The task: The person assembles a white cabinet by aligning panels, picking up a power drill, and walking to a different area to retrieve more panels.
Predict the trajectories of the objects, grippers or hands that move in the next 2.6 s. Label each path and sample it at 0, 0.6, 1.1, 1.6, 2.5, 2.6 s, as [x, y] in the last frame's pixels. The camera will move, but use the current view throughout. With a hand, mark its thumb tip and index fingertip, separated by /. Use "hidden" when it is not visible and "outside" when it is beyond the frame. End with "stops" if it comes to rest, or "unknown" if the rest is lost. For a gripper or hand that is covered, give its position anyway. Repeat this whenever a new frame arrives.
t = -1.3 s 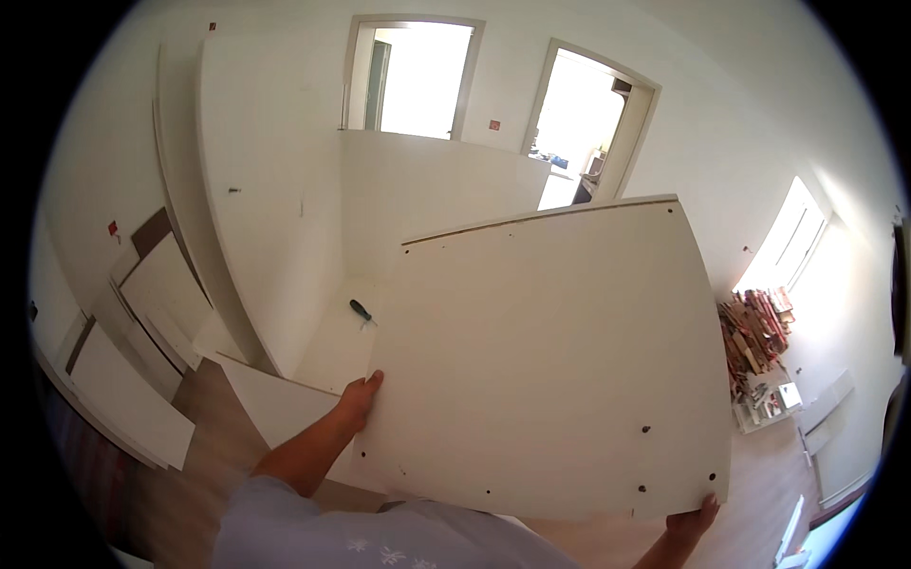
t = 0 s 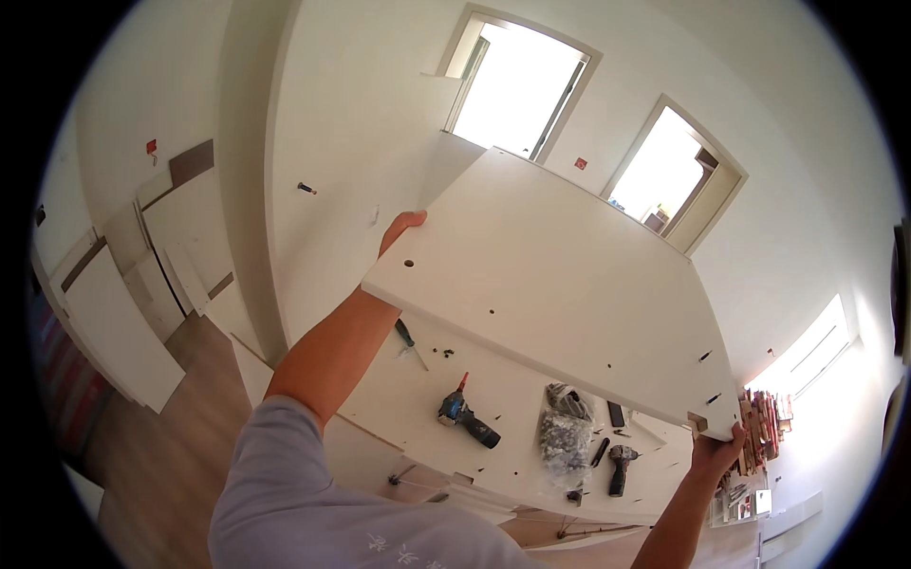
large white cabinet panel with drilled holes: [558, 284] [594, 254] [657, 243] [599, 281] [543, 265] [543, 264]
left hand: [426, 213]/[459, 212] [451, 145]/[475, 152] [464, 130]/[489, 145] [412, 178]/[438, 179] [384, 242]/[410, 237] [378, 236]/[404, 233]
right hand: [737, 423]/[731, 401] [777, 381]/[766, 372] [796, 358]/[783, 345] [774, 387]/[768, 377] [730, 412]/[721, 394] [728, 409]/[720, 391]

